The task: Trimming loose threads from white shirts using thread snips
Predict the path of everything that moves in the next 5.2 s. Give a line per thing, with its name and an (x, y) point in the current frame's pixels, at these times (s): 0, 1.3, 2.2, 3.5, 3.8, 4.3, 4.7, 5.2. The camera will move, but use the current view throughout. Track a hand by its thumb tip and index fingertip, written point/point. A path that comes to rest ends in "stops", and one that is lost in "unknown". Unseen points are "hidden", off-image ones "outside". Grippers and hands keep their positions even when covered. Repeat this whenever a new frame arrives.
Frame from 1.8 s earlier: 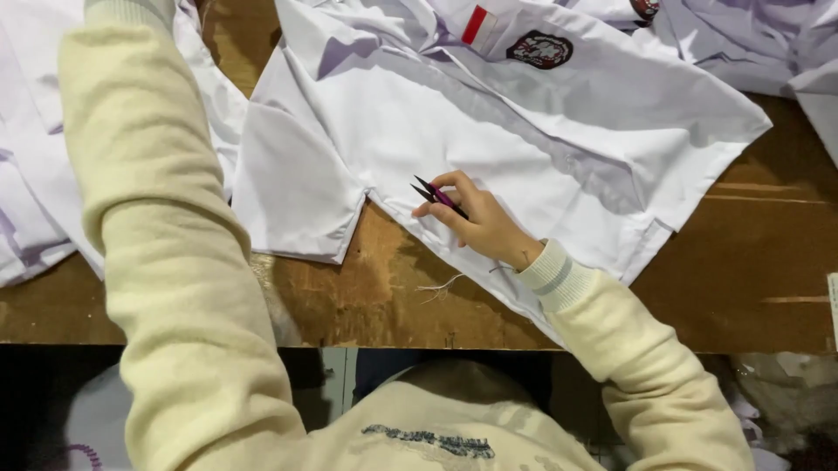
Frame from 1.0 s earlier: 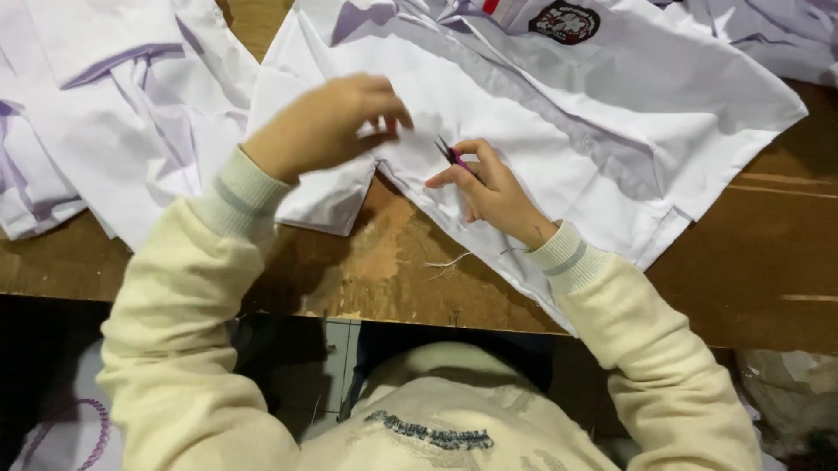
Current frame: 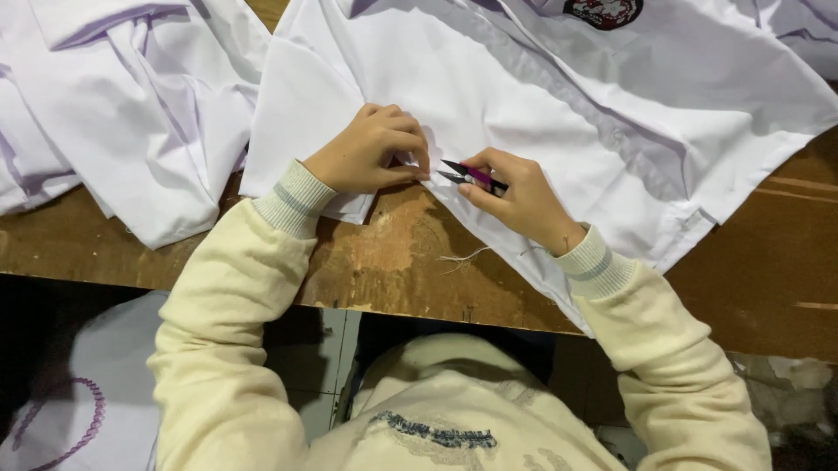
purple and black thread snips: (477, 178) (472, 183) (483, 167) (482, 145) stops
left hand: (429, 179)/(422, 169) (422, 184)/(418, 171) (437, 161)/(420, 152) (421, 170)/(424, 156) (439, 173)/(427, 161) (432, 156)/(423, 156) (436, 163)/(426, 155) (437, 171)/(420, 157)
right hand: (463, 186)/(464, 165) (467, 191)/(466, 172) (476, 177)/(474, 163) (488, 156)/(485, 146) stops

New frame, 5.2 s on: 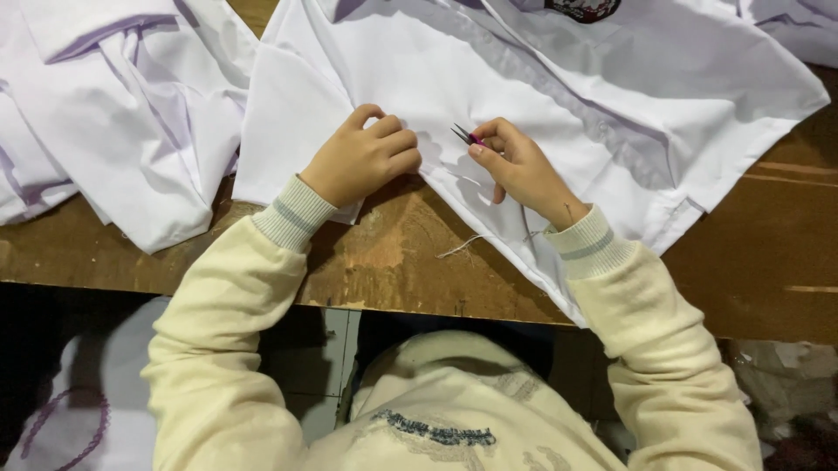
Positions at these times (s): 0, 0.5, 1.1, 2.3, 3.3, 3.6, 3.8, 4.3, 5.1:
purple and black thread snips: (471, 137) (474, 133) (481, 126) (542, 204) (542, 279) (527, 277) (520, 272) (515, 269) (514, 268)
white shirt with crest badge: (542, 92) (548, 96) (545, 99) (548, 113) (550, 129) stops
loose white thread: (460, 247) (460, 247) (460, 247) hidden (489, 270) (492, 270) (492, 268) (496, 267) (503, 269)
left hand: (426, 169)/(409, 156) (401, 166)/(397, 159) (369, 147)/(362, 155) (464, 228)/(459, 226) (483, 278)/(481, 278) (486, 279)/(483, 279) (487, 275)/(484, 275) (493, 274)/(489, 275) (498, 277)/(494, 277)
right hand: (476, 147)/(475, 141) (477, 143)/(475, 136) (487, 137)/(484, 137) (539, 218)/(536, 203) (533, 286)/(533, 261) (523, 280)/(526, 263) (517, 276)/(520, 259) stops

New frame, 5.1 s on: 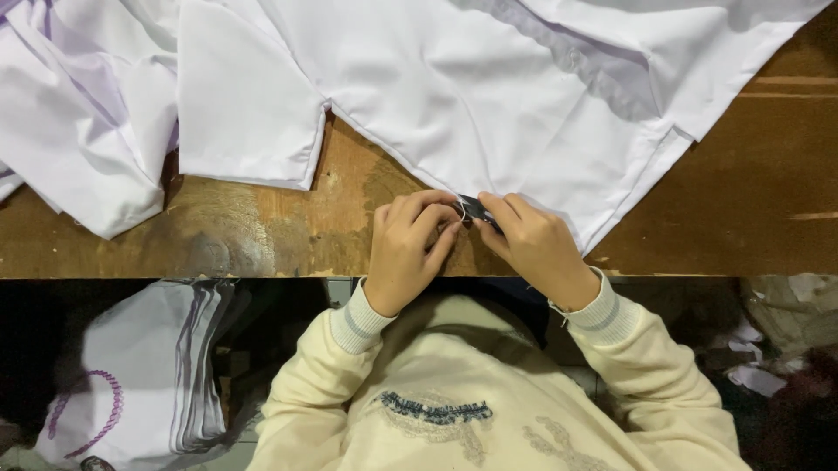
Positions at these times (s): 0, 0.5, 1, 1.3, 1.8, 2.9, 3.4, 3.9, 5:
purple and black thread snips: (481, 213) (480, 212) (479, 211) (477, 209) (474, 209) (493, 212) (522, 190) (524, 184) (489, 204)
left hand: (460, 222)/(455, 223) (454, 221)/(454, 218) (453, 221)/(455, 216) (454, 221)/(454, 216) (454, 220)/(454, 216) (439, 218)/(439, 219) unknown
right hand: (481, 217)/(482, 200) (482, 215)/(483, 200) (484, 214)/(483, 201) (487, 213)/(484, 201) (487, 212)/(483, 203) (486, 214)/(488, 194) (513, 194)/(514, 173) (512, 186)/(513, 163) (480, 207)/(479, 185)

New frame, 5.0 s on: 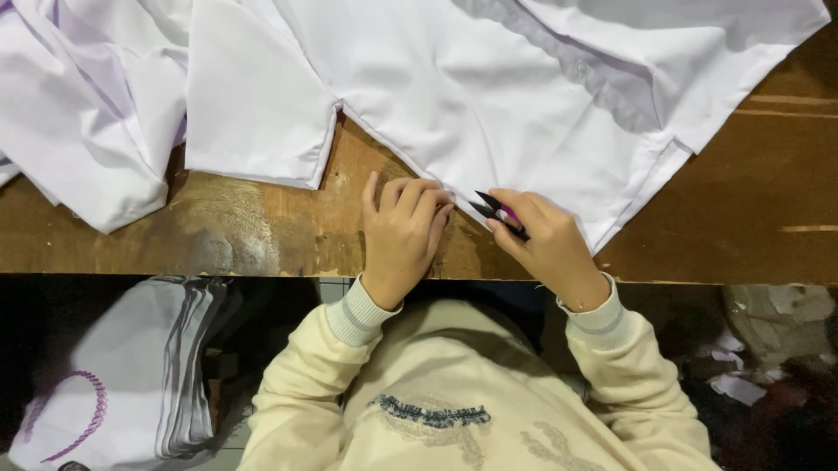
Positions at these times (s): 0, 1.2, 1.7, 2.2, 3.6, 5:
purple and black thread snips: (500, 215) (475, 210) (476, 210) (475, 210) (561, 167) (540, 274)
left hand: (450, 205)/(444, 204) (456, 207)/(446, 207) (455, 206)/(446, 206) (455, 207)/(446, 207) outside (327, 84)/(339, 91)
right hand: (491, 217)/(491, 195) (483, 215)/(486, 205) (485, 215)/(487, 207) (486, 215)/(487, 208) (567, 175)/(559, 157) (526, 282)/(530, 260)

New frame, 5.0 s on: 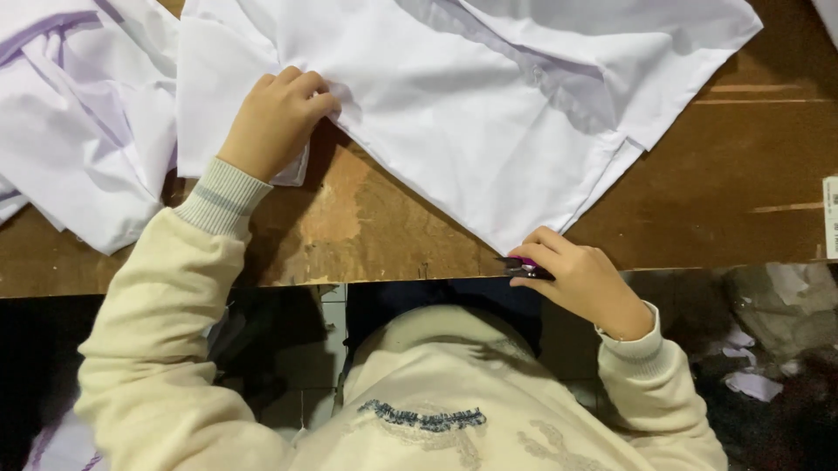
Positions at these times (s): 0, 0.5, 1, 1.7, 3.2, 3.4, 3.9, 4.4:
purple and black thread snips: (526, 268) (581, 209) (600, 163) (559, 147) (619, 54) (601, 66) (497, 69) (499, 73)
white shirt with crest badge: (471, 63) (487, 47) (465, 64) (462, 84) (452, 27) (446, 26) (438, 22) (438, 23)
left hand: (313, 105)/(324, 111) (283, 29)/(296, 46) (360, 114)/(371, 102) (483, 245)/(473, 235) (462, 93)/(455, 101) (459, 92)/(452, 93) (451, 88)/(444, 80) (437, 67)/(438, 60)
right hand: (514, 277)/(516, 256) (580, 196)/(576, 195) (567, 177)/(601, 161) (537, 164)/(566, 144) (579, 68)/(616, 58) (576, 74)/(614, 63) (468, 90)/(490, 69) (458, 93)/(494, 76)

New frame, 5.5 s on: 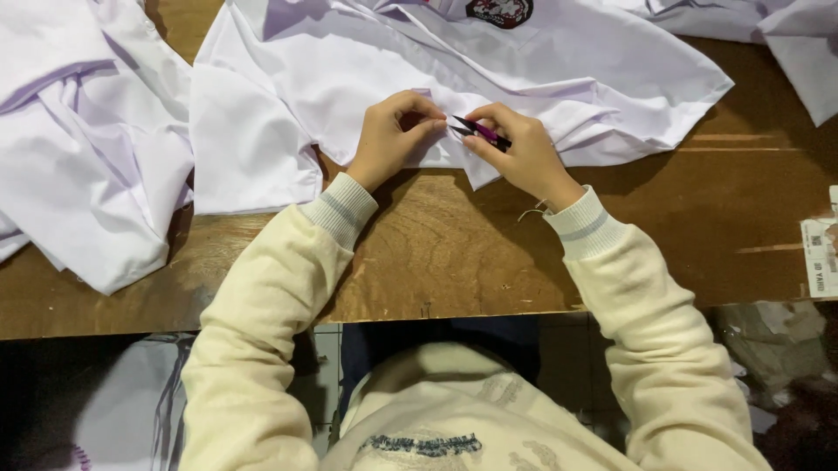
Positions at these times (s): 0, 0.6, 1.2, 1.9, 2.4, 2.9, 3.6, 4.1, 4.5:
purple and black thread snips: (483, 133) (474, 143) (470, 143) (476, 136) (497, 120) (479, 135) (478, 144) (493, 138) (497, 132)
right hand: (465, 139)/(468, 120) (467, 145)/(465, 129) (459, 144)/(462, 130) (465, 139)/(472, 123) (476, 124)/(492, 106) (464, 140)/(474, 120) (457, 160)/(479, 123) (483, 152)/(490, 126) (476, 134)/(490, 119)

